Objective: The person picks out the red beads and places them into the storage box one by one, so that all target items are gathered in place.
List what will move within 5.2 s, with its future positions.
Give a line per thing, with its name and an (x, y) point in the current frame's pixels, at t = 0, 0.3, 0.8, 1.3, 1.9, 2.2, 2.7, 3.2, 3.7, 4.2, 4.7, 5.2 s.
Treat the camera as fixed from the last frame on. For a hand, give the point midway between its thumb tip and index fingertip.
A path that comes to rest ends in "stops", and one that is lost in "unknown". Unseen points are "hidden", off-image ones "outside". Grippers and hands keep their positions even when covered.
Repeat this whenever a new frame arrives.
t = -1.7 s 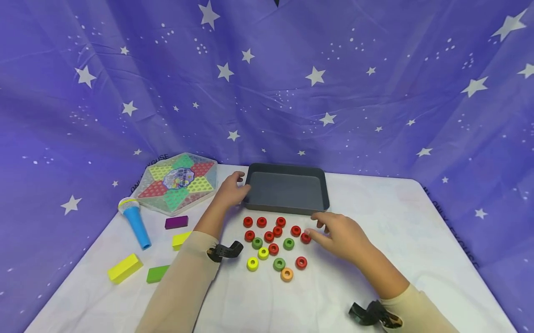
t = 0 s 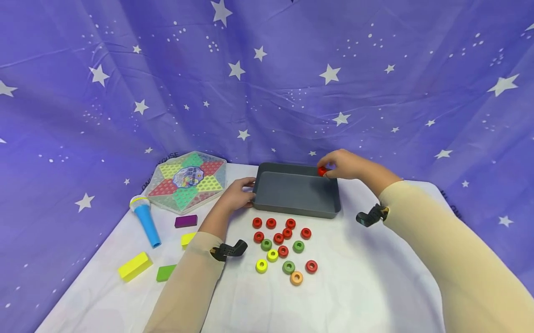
red bead: (322, 171) (314, 173) (314, 179) stops
red bead: (305, 233) (305, 233) (305, 233) (305, 233) (305, 233) (306, 232) (313, 219) (321, 172) (303, 168) (302, 177) stops
right hand: (325, 172) (316, 174) (315, 181) (318, 178) (309, 218) (306, 239) (314, 226) (324, 177) (305, 171) (304, 180) (303, 172) (305, 212)

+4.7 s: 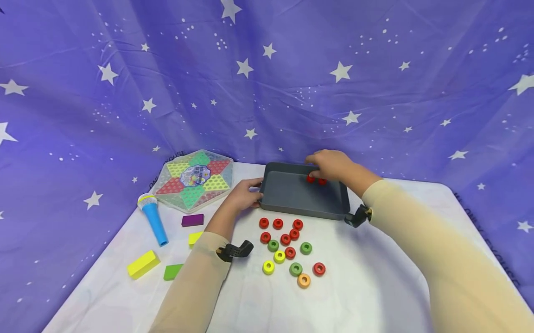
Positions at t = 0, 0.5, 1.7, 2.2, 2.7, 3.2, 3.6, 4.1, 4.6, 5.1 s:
red bead: (319, 269) (319, 269) (341, 190) (312, 167) (299, 171) (299, 175) stops
right hand: (311, 172) (313, 213) (343, 198) (315, 171) (299, 174) (299, 180) (304, 167) (308, 211) (299, 228) (305, 225)

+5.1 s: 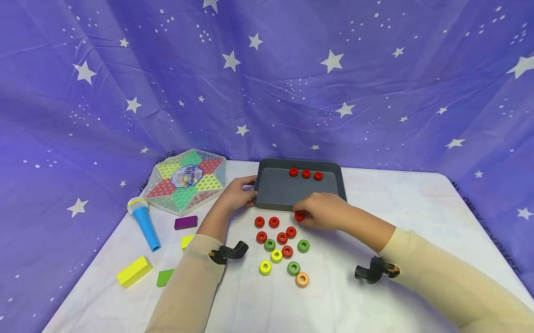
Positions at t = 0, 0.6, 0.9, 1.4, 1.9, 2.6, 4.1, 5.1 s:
red bead: (300, 216) (300, 166) (291, 161) (280, 162) (282, 168) (284, 172) stops
red bead: (291, 232) (291, 232) (291, 232) (291, 232) (291, 232) (291, 232) (306, 204) (278, 165)
right hand: (300, 223) (303, 171) (293, 166) (282, 165) (286, 174) (283, 171) (307, 210) (279, 170)

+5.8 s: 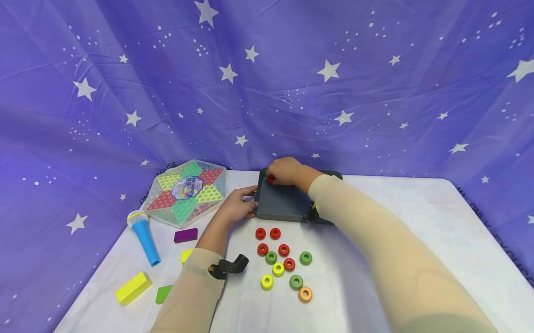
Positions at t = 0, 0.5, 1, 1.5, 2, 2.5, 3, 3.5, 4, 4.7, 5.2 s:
red bead: (275, 233) (275, 233) (275, 233) (276, 233) (277, 226) (286, 190) (272, 183) (267, 187) (270, 189) stops
right hand: (274, 184) (272, 180) (272, 207) (278, 239) (279, 231) (285, 196) (274, 188) (270, 192) (274, 194) (272, 191) (288, 227)

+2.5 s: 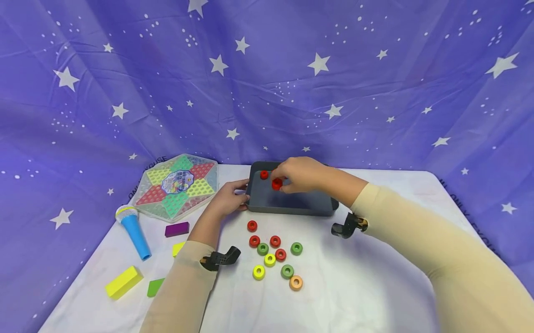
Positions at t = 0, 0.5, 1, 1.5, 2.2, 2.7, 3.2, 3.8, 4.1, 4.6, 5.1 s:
red bead: (277, 184) (264, 177) (259, 181) (262, 184) stops
red bead: (275, 241) (275, 241) (275, 241) (275, 241) (275, 241) (275, 241) (275, 244) (288, 217) (295, 194) (286, 180) (278, 181)
right hand: (277, 189) (265, 182) (261, 186) (265, 188) (263, 184) (279, 220) (277, 249) (289, 223) (295, 199) (286, 182) (278, 184)

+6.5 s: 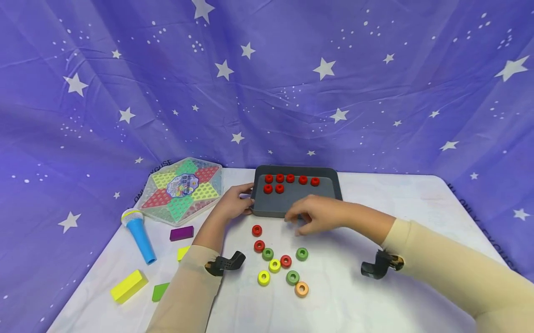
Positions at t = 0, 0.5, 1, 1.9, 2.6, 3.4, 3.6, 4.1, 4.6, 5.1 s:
red bead: (285, 261) (285, 261) (291, 256) (307, 188) (293, 186) stops
red bead: (257, 230) (257, 230) (257, 230) (257, 230) (257, 230) (257, 230) (257, 230) (256, 230) (266, 225) (298, 200)
right hand: (292, 231) (287, 268) (292, 262) (308, 192) (294, 188) (277, 208) (271, 223) (256, 236) (265, 231) (298, 205)

